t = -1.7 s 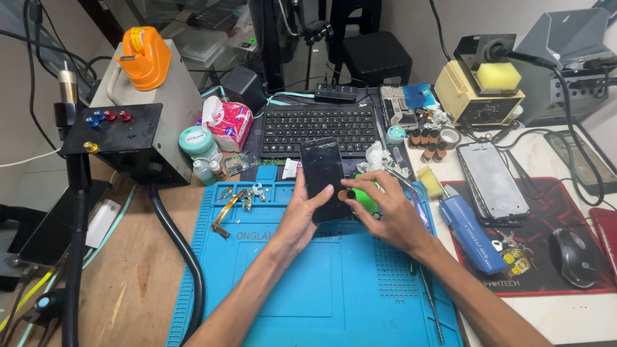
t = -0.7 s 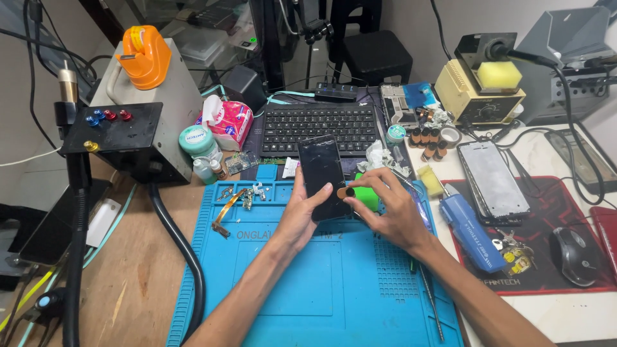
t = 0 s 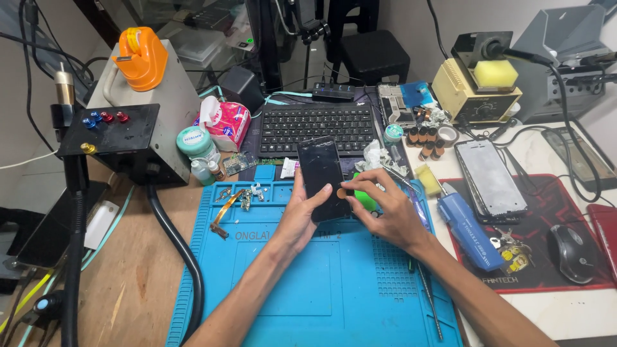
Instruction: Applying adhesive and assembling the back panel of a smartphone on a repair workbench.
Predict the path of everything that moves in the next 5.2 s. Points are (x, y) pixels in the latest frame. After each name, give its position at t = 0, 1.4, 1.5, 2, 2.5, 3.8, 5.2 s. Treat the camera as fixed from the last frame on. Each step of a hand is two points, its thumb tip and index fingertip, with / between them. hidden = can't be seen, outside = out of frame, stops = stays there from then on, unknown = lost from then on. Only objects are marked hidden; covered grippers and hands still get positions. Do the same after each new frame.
black smartphone: (323, 179) (322, 179) (322, 179) (326, 183) (343, 206) (363, 199) (330, 201)
small black clamp with brown pad: (345, 193) (346, 193) (345, 193) (346, 200) (356, 224) (378, 219) (352, 215)
small black clamp with brown pad: (427, 150) (427, 150) (427, 150) (427, 150) (427, 150) (435, 154) (348, 187)
left hand: (329, 187)/(314, 160) (329, 187)/(311, 159) (327, 187)/(311, 161) (333, 190)/(326, 165) (354, 205)/(355, 191) (370, 187)/(371, 176) (333, 184)/(321, 154)
right hand: (348, 198)/(345, 188) (347, 197)/(351, 185) (345, 199)/(348, 183) (352, 191)/(354, 178) (453, 144)/(441, 143) (441, 155)/(437, 148) (349, 199)/(347, 186)

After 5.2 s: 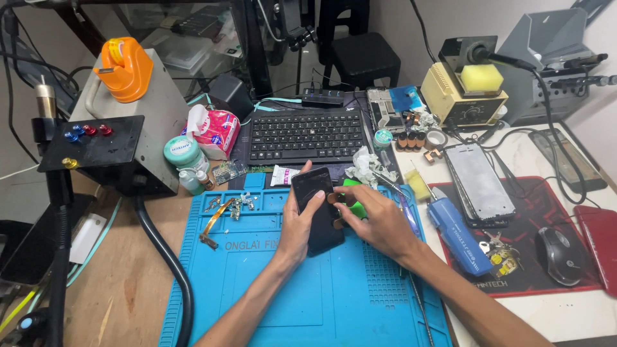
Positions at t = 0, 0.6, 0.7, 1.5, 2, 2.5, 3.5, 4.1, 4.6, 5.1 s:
black smartphone: (318, 210) (319, 213) (319, 212) (319, 212) (320, 213) (319, 213) (345, 217) (334, 212) (326, 211) (332, 225)
small black clamp with brown pad: (340, 224) (341, 226) (341, 226) (341, 226) (341, 226) (340, 226) (366, 234) (356, 228) (348, 227) (355, 242)
small black clamp with brown pad: (335, 198) (337, 201) (337, 200) (336, 201) (337, 200) (337, 201) (367, 207) (355, 200) (345, 199) (353, 215)
small black clamp with brown pad: (434, 154) (434, 154) (434, 154) (434, 154) (434, 154) (434, 154) (435, 163) (430, 153) (368, 172) (355, 186)
left hand: (321, 193)/(309, 163) (325, 196)/(316, 165) (323, 196)/(314, 166) (323, 195)/(315, 166) (324, 194)/(316, 166) (325, 194)/(317, 165) (346, 209)/(340, 179) (326, 204)/(322, 181) (332, 196)/(325, 177) (347, 208)/(345, 191)
right hand: (338, 208)/(335, 195) (335, 208)/(341, 197) (338, 208)/(339, 197) (336, 208)/(340, 195) (338, 206)/(341, 198) (336, 204)/(343, 195) (438, 171)/(429, 158) (426, 164)/(431, 148) (362, 177)/(367, 164) (345, 187)/(354, 178)

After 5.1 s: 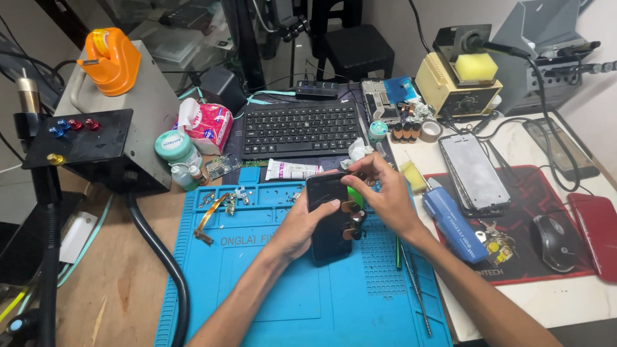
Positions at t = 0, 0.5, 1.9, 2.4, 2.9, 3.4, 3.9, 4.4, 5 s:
black smartphone: (329, 218) (329, 222) (329, 222) (330, 223) (330, 222) (331, 223) (329, 221) (325, 219) (318, 211)
small black clamp with brown pad: (352, 234) (351, 238) (351, 237) (351, 238) (351, 239) (352, 238) (351, 236) (347, 234) (338, 228)
small black clamp with brown pad: (350, 207) (349, 211) (348, 210) (349, 211) (348, 211) (349, 210) (347, 208) (343, 205) (333, 199)
small black clamp with brown pad: (351, 177) (342, 183) (341, 184) (342, 184) (342, 184) (343, 185) (339, 184) (337, 181) (330, 174)
left hand: (344, 200)/(341, 183) (342, 204)/(344, 194) (339, 204)/(340, 193) (340, 204)/(339, 195) (340, 203)/(339, 191) (342, 204)/(338, 192) (339, 203)/(336, 191) (333, 200)/(331, 188) (304, 180)/(305, 181)
right hand: (342, 179)/(350, 170) (343, 186)/(340, 177) (343, 187)/(349, 178) (343, 186)/(351, 180) (343, 186)/(351, 178) (340, 187)/(352, 179) (340, 186)/(348, 177) (338, 191)/(344, 164) (320, 211)/(328, 156)

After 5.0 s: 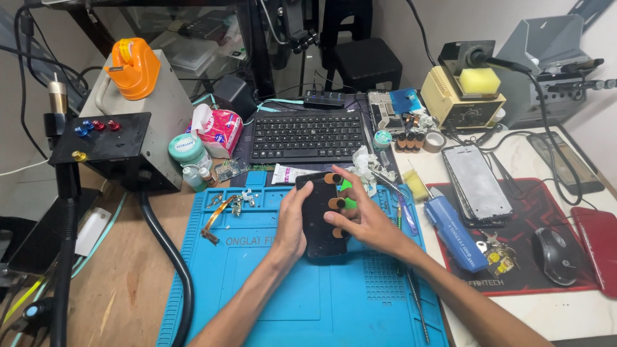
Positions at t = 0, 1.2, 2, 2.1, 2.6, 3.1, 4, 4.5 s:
black smartphone: (321, 215) (410, 171) (411, 169) (410, 170) (369, 191) (360, 193) (355, 198) (355, 198)
small black clamp with brown pad: (340, 232) (411, 196) (413, 194) (411, 195) (380, 215) (371, 216) hidden hidden
small black clamp with brown pad: (336, 203) (435, 179) (436, 175) (436, 176) (395, 190) (382, 191) (373, 193) (374, 190)
small black clamp with brown pad: (333, 178) (450, 156) (452, 153) (451, 154) (396, 164) (382, 165) (374, 167) (375, 166)
small black clamp with brown pad: (401, 141) hidden (402, 113) (384, 107) (329, 160) (329, 166) (335, 170) (337, 169)
left hand: (309, 184)/(310, 186) (401, 135)/(407, 128) (403, 110)/(401, 109) (380, 105)/(377, 103) (322, 157)/(323, 151) (328, 160)/(318, 162) (342, 170)/(329, 171) (341, 170)/(339, 160)
right hand: (322, 214)/(332, 162) (440, 161)/(455, 151) (438, 161)/(458, 147) (437, 163)/(459, 146) (388, 182)/(401, 157) (366, 182)/(384, 151) (354, 188)/(378, 154) (356, 186)/(380, 153)

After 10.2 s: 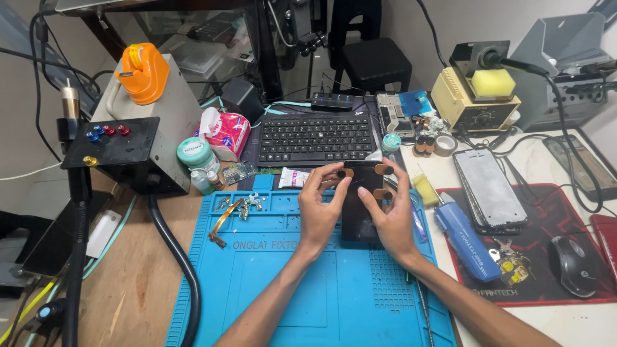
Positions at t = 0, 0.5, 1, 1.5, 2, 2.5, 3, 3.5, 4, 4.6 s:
black smartphone: (362, 202) (397, 181) (416, 178) (418, 174) (412, 177) (376, 193) (371, 196) stops
small black clamp with brown pad: hidden (401, 206) (413, 200) (416, 197) (411, 199) (386, 215) (381, 219) hidden hidden hidden
small black clamp with brown pad: (382, 194) (422, 183) (439, 186) (440, 182) (435, 183) (398, 188) (393, 191) stops
small black clamp with brown pad: (384, 170) (435, 160) (456, 165) (456, 161) (448, 161) (402, 163) (396, 167) stops
small black clamp with brown pad: (346, 173) (397, 148) (423, 145) (424, 141) (414, 143) (365, 161) (357, 167) stops
small black clamp with brown pad: (419, 145) (422, 142) (424, 140) (425, 139) (381, 116) (335, 176) (344, 182) (355, 189) stops
left hand: (348, 180)/(342, 162) (351, 177)/(355, 162) (407, 132)/(409, 127) (436, 143)/(425, 134) (379, 112)/(379, 108) (331, 171)/(325, 165) (347, 182)/(339, 180) (358, 190)/(350, 186) stops
right hand: (365, 189)/(387, 158) (407, 171)/(436, 154) (432, 167)/(460, 158) (436, 166)/(461, 156) (426, 168)/(453, 156) (382, 179)/(404, 155) stops

